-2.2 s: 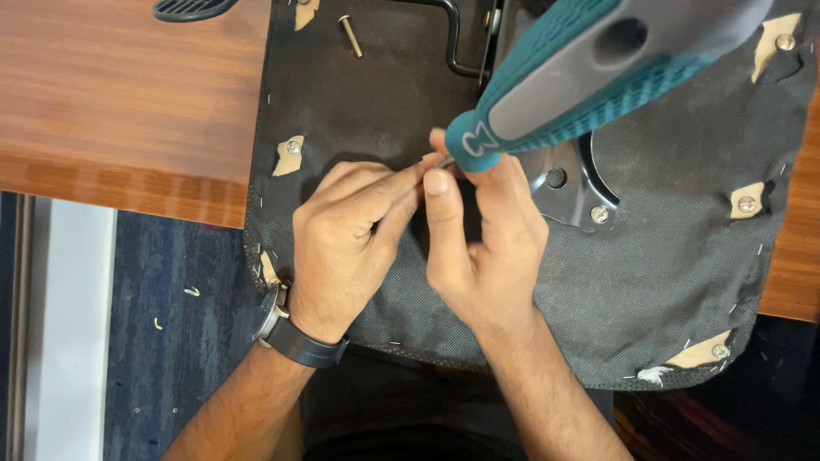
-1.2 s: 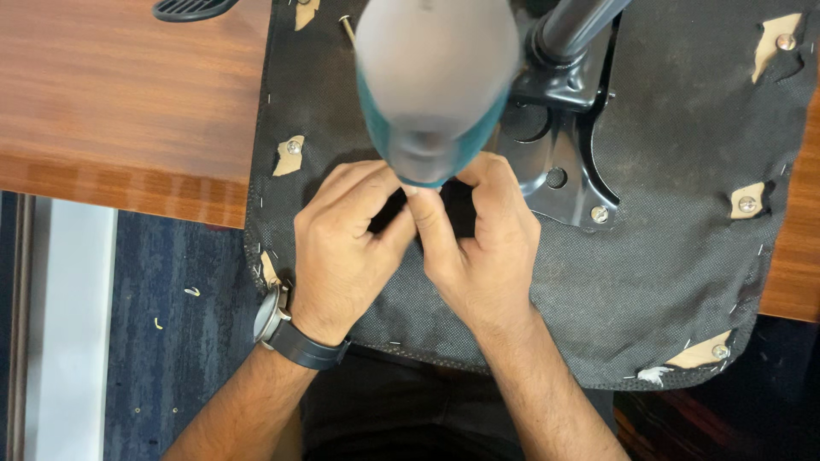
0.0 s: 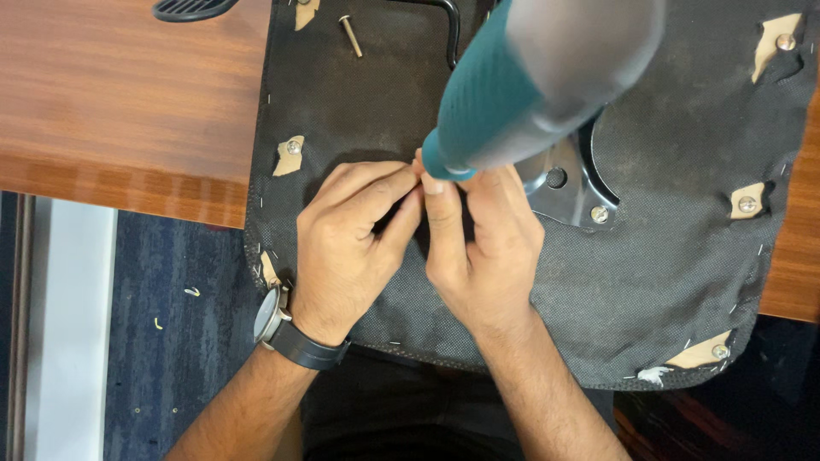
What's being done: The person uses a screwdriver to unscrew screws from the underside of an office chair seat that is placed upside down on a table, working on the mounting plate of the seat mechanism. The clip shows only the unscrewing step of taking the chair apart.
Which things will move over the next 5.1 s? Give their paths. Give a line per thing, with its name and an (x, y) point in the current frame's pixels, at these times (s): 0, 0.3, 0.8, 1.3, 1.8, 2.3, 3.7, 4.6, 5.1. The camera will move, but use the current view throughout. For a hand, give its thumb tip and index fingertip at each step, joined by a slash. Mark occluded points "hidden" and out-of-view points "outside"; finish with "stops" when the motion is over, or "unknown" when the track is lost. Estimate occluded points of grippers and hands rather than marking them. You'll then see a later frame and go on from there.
teal and grey screwdriver: (525, 79) (551, 192) (486, 137) (556, 104) (624, 160) (569, 306) (577, 317) (563, 324) (532, 265)
right hand: (424, 170)/(430, 155) (428, 192)/(423, 158) (416, 184)/(419, 176) (426, 175)/(444, 165) (447, 184)/(449, 175) (436, 210)/(439, 194) (435, 213)/(437, 192) (432, 216)/(431, 198) (421, 202)/(435, 182)

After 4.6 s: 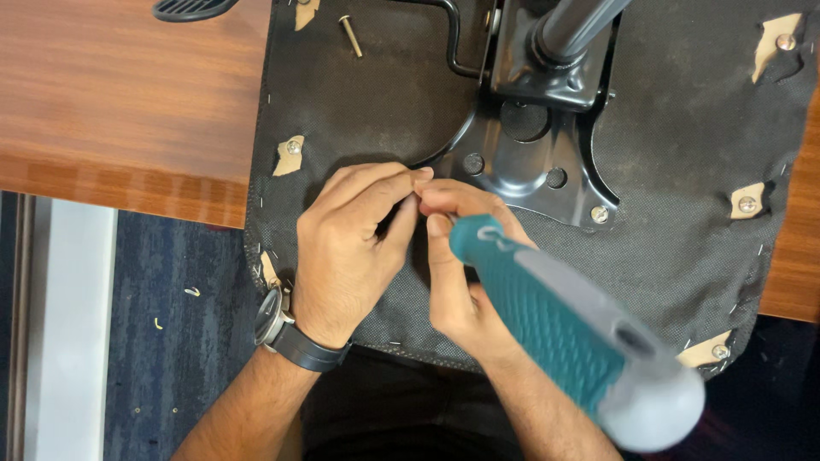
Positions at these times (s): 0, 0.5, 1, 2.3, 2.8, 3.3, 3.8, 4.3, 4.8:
teal and grey screwdriver: (564, 327) (532, 266) (522, 285) (563, 230) (552, 185) (549, 256) (513, 228) (530, 239) (546, 255)
left hand: (414, 193)/(421, 170) (413, 193)/(415, 179) (421, 199)/(426, 182) (421, 195)/(420, 176) (431, 203)/(427, 175) (431, 203)/(427, 178) (425, 201)/(424, 173) stops
right hand: (432, 218)/(431, 200) (421, 204)/(434, 183) (413, 207)/(424, 204) (424, 192)/(421, 180) (424, 190)/(433, 174) (415, 192)/(418, 183) (408, 201)/(419, 184) (426, 193)/(425, 174) (423, 200)/(422, 178)

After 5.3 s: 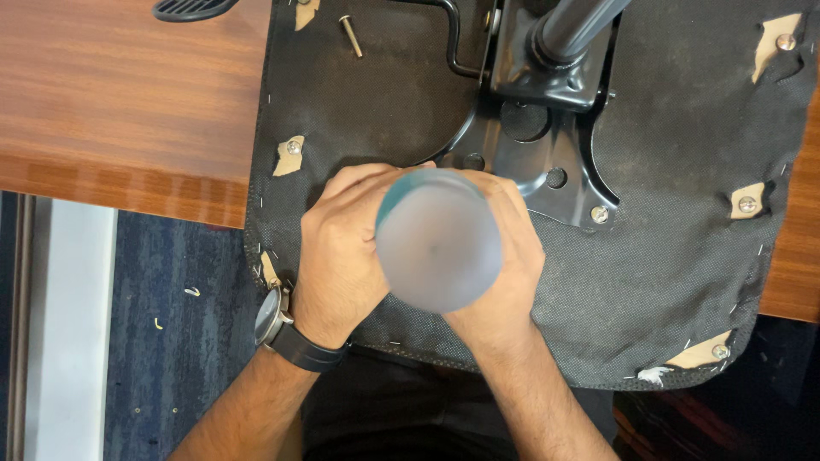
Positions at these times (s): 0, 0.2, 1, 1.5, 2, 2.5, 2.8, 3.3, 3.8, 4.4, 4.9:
teal and grey screwdriver: (436, 236) (461, 293) (513, 234) (574, 229) (503, 205) (445, 258) (485, 231) (474, 249) (531, 261) (525, 247) (537, 244)
left hand: (436, 217)/(432, 180) (431, 203)/(425, 179) (419, 200)/(431, 171) (428, 196)/(433, 173) (430, 199)/(431, 171) (433, 213)/(432, 179) (423, 194)/(417, 187) (424, 198)/(408, 196) (426, 199)/(419, 180) (419, 197)/(421, 181) (427, 199)/(424, 180)
right hand: (409, 219)/(428, 189) (400, 215)/(423, 178) (430, 210)/(416, 184) (425, 195)/(437, 189) (424, 202)/(432, 190) (410, 226)/(433, 198) (448, 201)/(447, 185) (420, 209)/(422, 186) (424, 203)/(421, 194) (419, 201)/(424, 182) (430, 207)/(436, 194)

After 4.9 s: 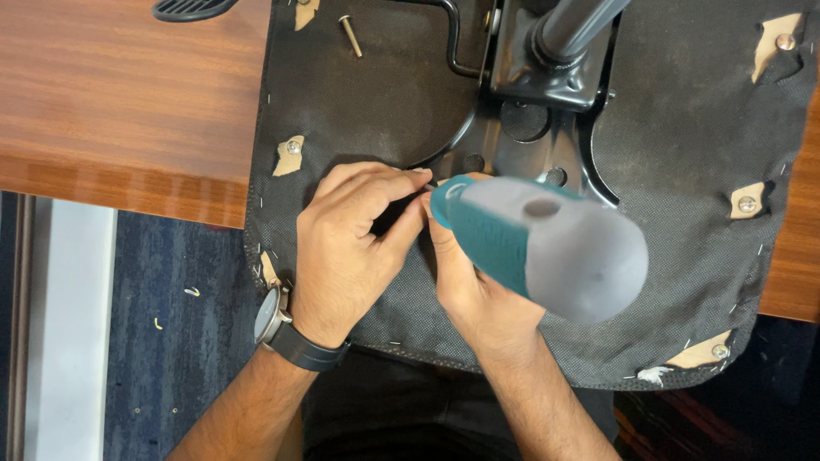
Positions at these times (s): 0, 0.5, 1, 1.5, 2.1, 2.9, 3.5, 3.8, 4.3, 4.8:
teal and grey screwdriver: (538, 243) (523, 307) (490, 305) (526, 305) (419, 279) (509, 249) (558, 281) (537, 256) (548, 234) (595, 183)
right hand: (431, 207)/(436, 194) (421, 213)/(449, 188) (408, 228)/(433, 205) (431, 218)/(436, 182) (411, 222)/(432, 198) (414, 205)/(422, 196) (417, 202)/(455, 206) (428, 207)/(430, 188) (427, 194)/(430, 194) (446, 190)/(442, 178)

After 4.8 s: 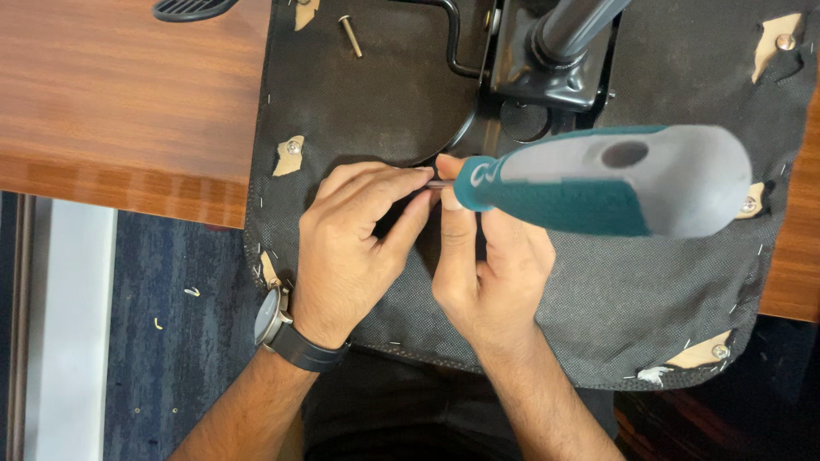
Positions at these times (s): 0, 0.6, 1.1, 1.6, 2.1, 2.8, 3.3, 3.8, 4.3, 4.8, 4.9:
teal and grey screwdriver: (596, 182) (570, 232) (440, 282) (524, 253) (500, 260) (561, 224) (507, 262) (533, 233) (528, 225) (492, 263) (497, 251)
right hand: (446, 189)/(442, 177) (435, 192)/(443, 156) (411, 219)/(439, 199) (426, 206)/(428, 185) (428, 205)/(439, 183) (434, 197)/(430, 175) (425, 215)/(434, 193) (432, 203)/(428, 180) (430, 212)/(438, 194) (425, 221)/(430, 193) (421, 219)/(429, 195)

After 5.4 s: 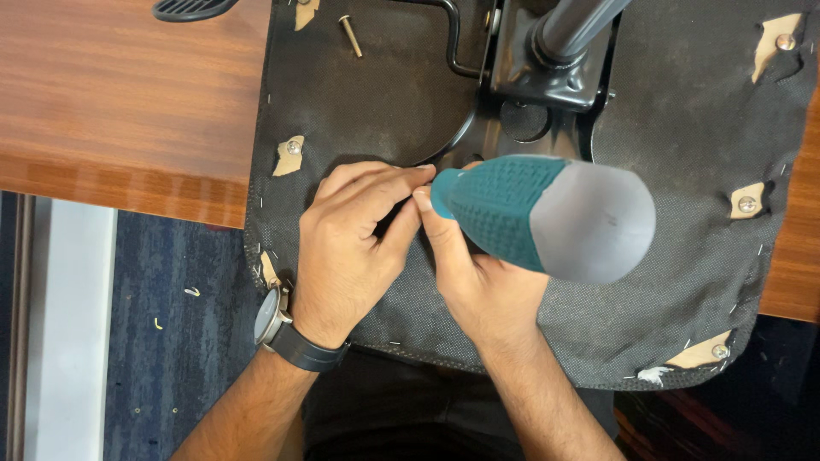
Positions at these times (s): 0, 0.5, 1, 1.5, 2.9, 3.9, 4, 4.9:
teal and grey screwdriver: (541, 215) (521, 249) (495, 234) (544, 239) (576, 222) (541, 250) (554, 225) (595, 189)
right hand: (424, 201)/(433, 195) (425, 211)/(444, 191) (432, 217)/(440, 188) (429, 201)/(438, 188) (448, 202)/(448, 188) (429, 204)/(431, 184) (432, 198)/(431, 185) (436, 197)/(450, 187)

